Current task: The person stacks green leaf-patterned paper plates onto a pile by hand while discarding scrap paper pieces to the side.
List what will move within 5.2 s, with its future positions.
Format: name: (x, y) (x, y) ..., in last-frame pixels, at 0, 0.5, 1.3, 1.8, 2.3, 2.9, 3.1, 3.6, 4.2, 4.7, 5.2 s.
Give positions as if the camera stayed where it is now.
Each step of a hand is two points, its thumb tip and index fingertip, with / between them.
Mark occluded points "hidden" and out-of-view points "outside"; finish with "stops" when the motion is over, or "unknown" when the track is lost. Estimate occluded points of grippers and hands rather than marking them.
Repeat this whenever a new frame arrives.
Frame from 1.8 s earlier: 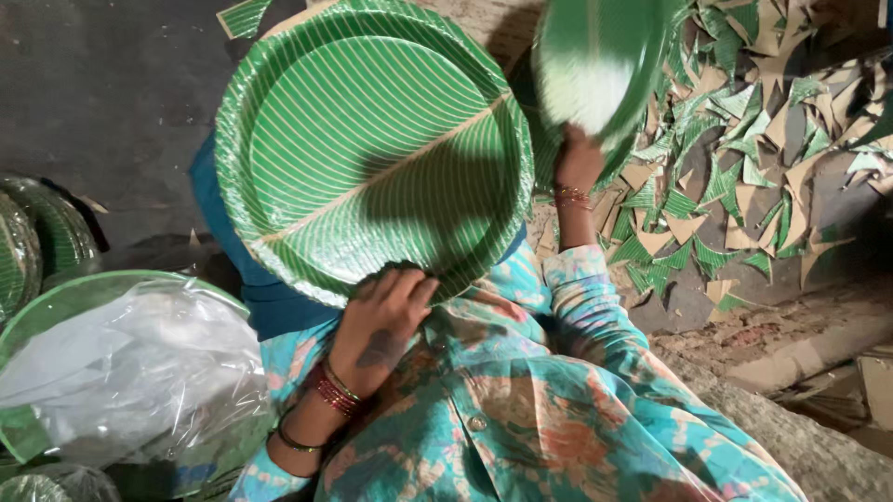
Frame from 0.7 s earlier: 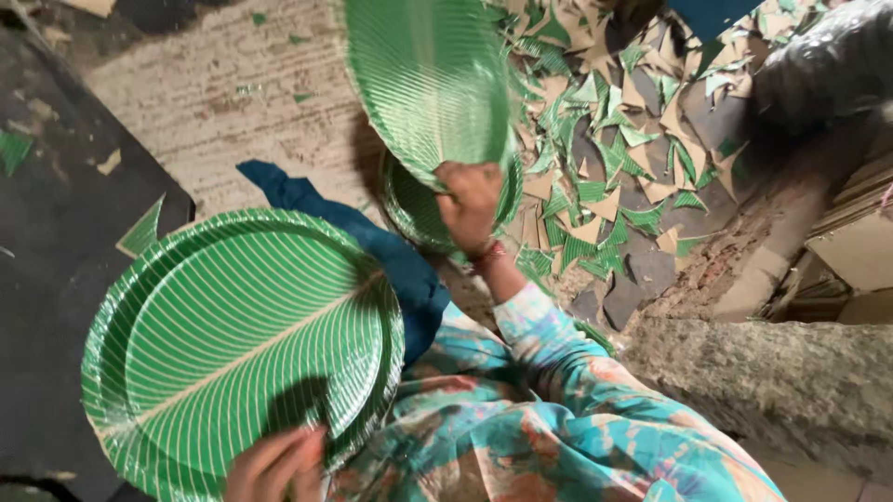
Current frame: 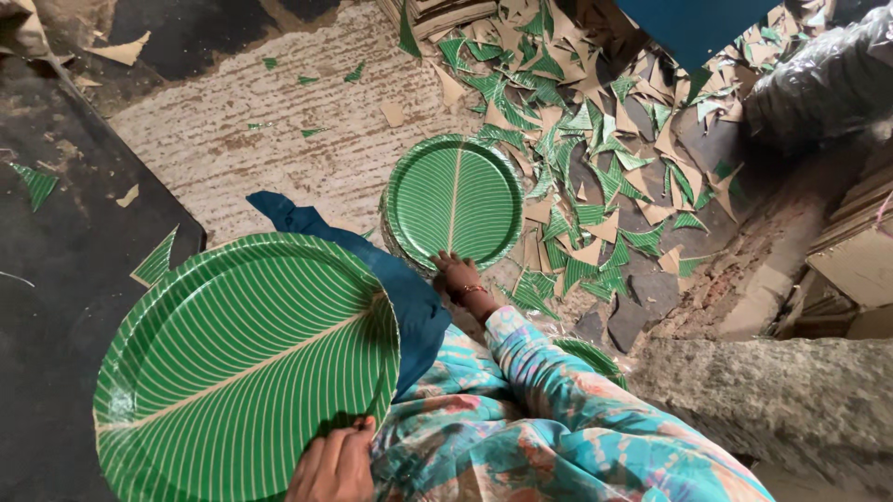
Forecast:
green leaf-patterned paper plate: (248, 371) (258, 384) (468, 167) (458, 216) (458, 216) hidden hidden hidden hidden hidden hidden
green leaf-patterned paper plate: hidden hidden (271, 337) (272, 329) (449, 137) (460, 203) (460, 203) (460, 203) hidden hidden hidden
green leaf-patterned paper plate: hidden hidden hidden hidden (256, 370) (261, 346) (256, 361) (448, 142) (457, 213) hidden hidden
green leaf-patterned paper plate: hidden hidden hidden hidden hidden hidden hidden (213, 349) (296, 331) (418, 150) (498, 176)
stack of green paper plates: (453, 206) (453, 206) (453, 206) (453, 206) (453, 206) (453, 206) (453, 206) (453, 206) (453, 206) (453, 206) (480, 187)
left hand: (363, 419)/(363, 427) (336, 464)/(350, 441) (387, 420)/(386, 391) (383, 417)/(384, 400) (391, 433)/(374, 383) (348, 427)/(350, 413) (323, 442)/(322, 422) (339, 423)/(330, 384) (341, 427)/(344, 407) (318, 400)/(306, 384) (396, 224)/(360, 194)
right hand: (446, 279)/(428, 254) (399, 362)/(371, 320) (471, 232)/(476, 224) (415, 255)/(432, 195) (445, 233)/(433, 217) (390, 303)/(378, 285) (388, 331)/(358, 322) (438, 236)/(425, 220) (405, 292)/(397, 263) (493, 184)/(516, 166) (513, 221)/(564, 204)

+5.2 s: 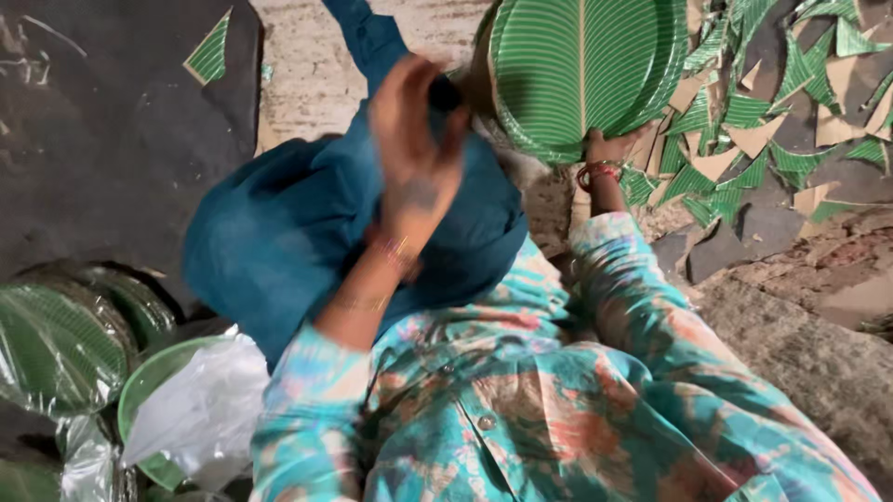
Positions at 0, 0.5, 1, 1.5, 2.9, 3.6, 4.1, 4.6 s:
green leaf-patterned paper plate: (586, 59) (514, 111) (500, 102) (430, 38) (273, 205) (556, 60) (514, 81) hidden
stack of green paper plates: (575, 72) (514, 75) (502, 62) (472, 18) (267, 217) (217, 229) (246, 229) (319, 248)
green leaf-patterned paper plate: hidden hidden hidden hidden hidden (216, 229) (243, 234) (307, 268)
left hand: (463, 110)/(421, 58) (426, 123)/(408, 65) (472, 149)/(476, 104) (435, 99)/(451, 67) (313, 389)/(311, 363) (390, 363)/(380, 334) (368, 343)/(362, 321) (355, 370)/(348, 379)
right hand: (588, 122)/(658, 111) (589, 158)/(569, 161) (544, 156)/(527, 157) (491, 103)/(474, 103) (508, 206)/(509, 183) (515, 83)/(492, 62) (507, 107)/(508, 80) (503, 273)/(496, 253)

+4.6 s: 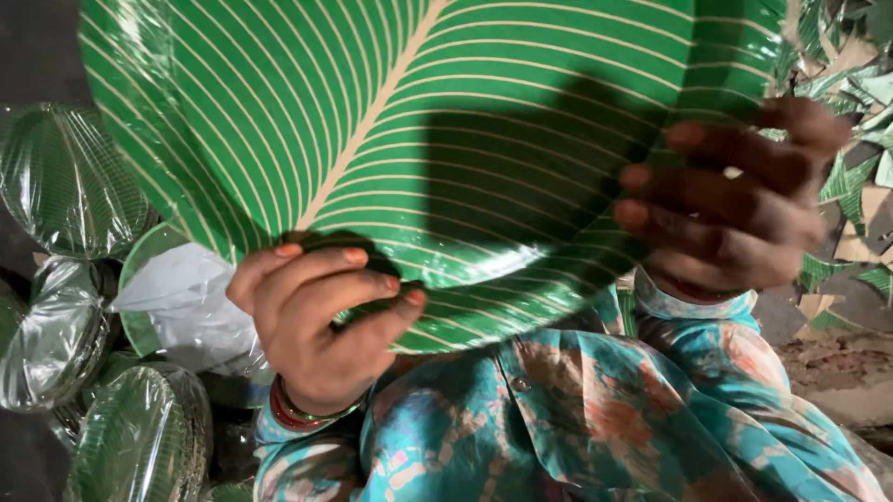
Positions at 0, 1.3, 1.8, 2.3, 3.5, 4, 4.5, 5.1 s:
stack of green paper plates: (412, 139) (392, 132) (376, 96) (385, 102) (390, 77) (372, 61) (405, 62) (404, 73)
green leaf-patterned paper plate: (419, 132) (396, 119) (806, 31) (672, 101) hidden hidden hidden hidden
green leaf-patterned paper plate: hidden hidden (376, 90) (386, 96) (393, 69) outside (681, 150) (690, 106)
green leaf-patterned paper plate: hidden hidden hidden hidden hidden (373, 54) (407, 55) (406, 66)
left hand: (413, 280)/(405, 286) (468, 316)/(477, 300) (450, 261)/(442, 222) (442, 247)/(439, 210) (454, 278)/(426, 275) (469, 263)/(448, 226) (463, 273)/(446, 234) (458, 292)/(458, 249)
right hand: (630, 243)/(650, 209) (653, 160)/(683, 123) (769, 49)/(775, 45) (688, 138)/(688, 125) (623, 195)/(642, 166) outside (731, 131)/(745, 133) (676, 154)/(676, 154)

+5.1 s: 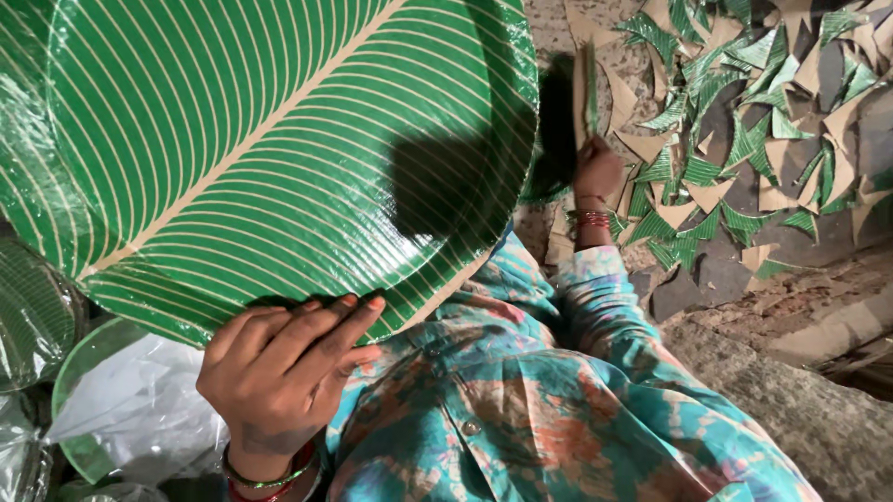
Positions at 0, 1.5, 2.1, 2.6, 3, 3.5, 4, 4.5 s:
stack of green paper plates: (272, 146) (276, 166) (272, 185) (273, 205) (261, 179) (267, 193) (261, 203) (259, 213)
green leaf-patterned paper plate: (272, 139) (587, 120) hidden hidden hidden hidden hidden hidden
green leaf-patterned paper plate: hidden (275, 161) (274, 178) (426, 201) (617, 55) hidden hidden hidden
green leaf-patterned paper plate: hidden hidden hidden hidden (260, 175) (269, 188) (611, 62) hidden
left hand: (380, 339)/(370, 298) (369, 307)/(351, 283) (344, 297)/(329, 316) (359, 309)/(348, 323) (374, 319)/(347, 295) (335, 313)/(333, 296) (368, 303)/(307, 308) (359, 318)/(335, 296)
right hand: (586, 141)/(586, 141) (520, 152)/(525, 129) (438, 287)/(425, 211) (617, 119)/(611, 111) (592, 66)/(591, 63) (566, 119)/(587, 77) (659, 133)/(638, 113) (547, 140)/(553, 120)

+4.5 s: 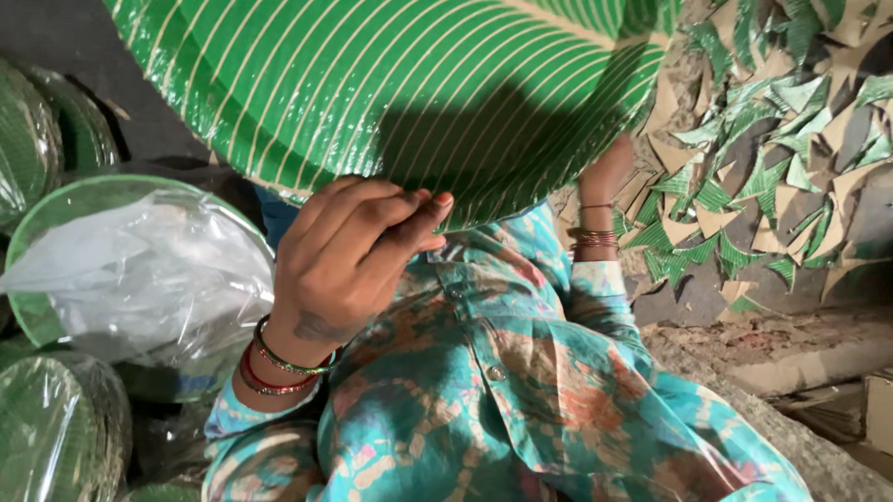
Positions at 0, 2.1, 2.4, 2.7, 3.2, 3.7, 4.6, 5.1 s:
stack of green paper plates: (391, 77) (406, 61) (403, 68) (393, 93) (397, 58) (387, 59) (417, 89) (390, 74)
green leaf-patterned paper plate: hidden (407, 57) (403, 64) (474, 108) (776, 18) (674, 83) hidden hidden
green leaf-patterned paper plate: hidden hidden hidden hidden (397, 56) (387, 56) (534, 108) (672, 96)
left hand: (449, 230)/(443, 196) (441, 230)/(438, 182) (418, 198)/(437, 183) (422, 222)/(406, 242) (458, 206)/(452, 156) (447, 202)/(451, 167) (492, 210)/(505, 240) (478, 255)/(480, 198)
right hand: (598, 129)/(611, 111) (555, 136)/(558, 115) (615, 97)/(648, 69) (636, 156)/(740, 102) (720, 47)/(735, 22) (625, 143)/(639, 121) (674, 158)/(713, 112) (572, 154)/(573, 140)

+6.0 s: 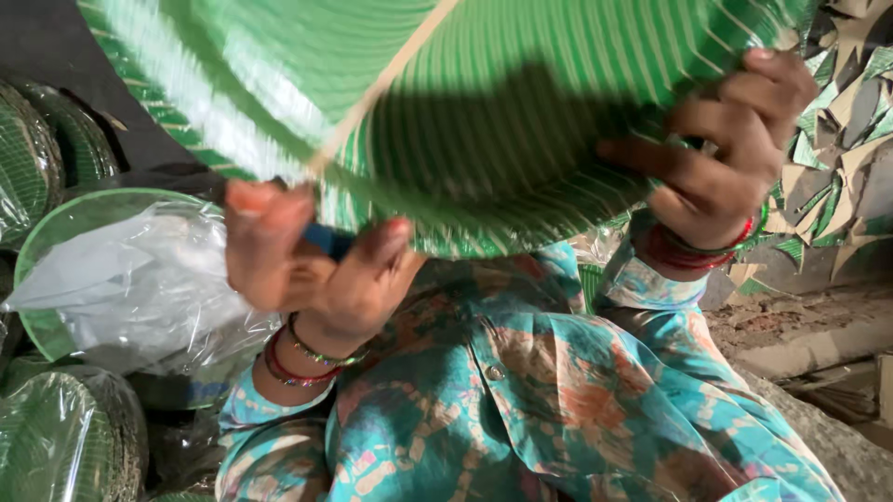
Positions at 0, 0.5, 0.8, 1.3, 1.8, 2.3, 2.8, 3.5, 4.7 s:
stack of green paper plates: (391, 91) (360, 42) (365, 22) (371, 22) (289, 20) outside outside (321, 26) (384, 33)
green leaf-patterned paper plate: (446, 91) (701, 62) (606, 114) (649, 126) (649, 126) (649, 126) (649, 126) hidden hidden
green leaf-patterned paper plate: hidden (360, 39) (367, 17) (393, 11) (414, 35) (785, 133) (634, 128) (712, 124) hidden
green leaf-patterned paper plate: hidden hidden hidden hidden hidden outside outside (418, 53) (659, 84)
left hand: (423, 199)/(402, 204) (431, 203)/(440, 173) (432, 197)/(433, 182) (397, 281)/(380, 270) (301, 223)/(296, 214) (434, 224)/(438, 190) (419, 226)/(438, 189) (330, 248)/(341, 233) (431, 201)/(418, 218)
right hand: (640, 171)/(630, 138) (582, 118)/(584, 103) (545, 151)/(554, 135) (530, 221)/(528, 171) (618, 202)/(610, 188) (774, 182)/(775, 159) (621, 151)/(618, 157) (588, 152)/(674, 118) (599, 104)/(615, 86)

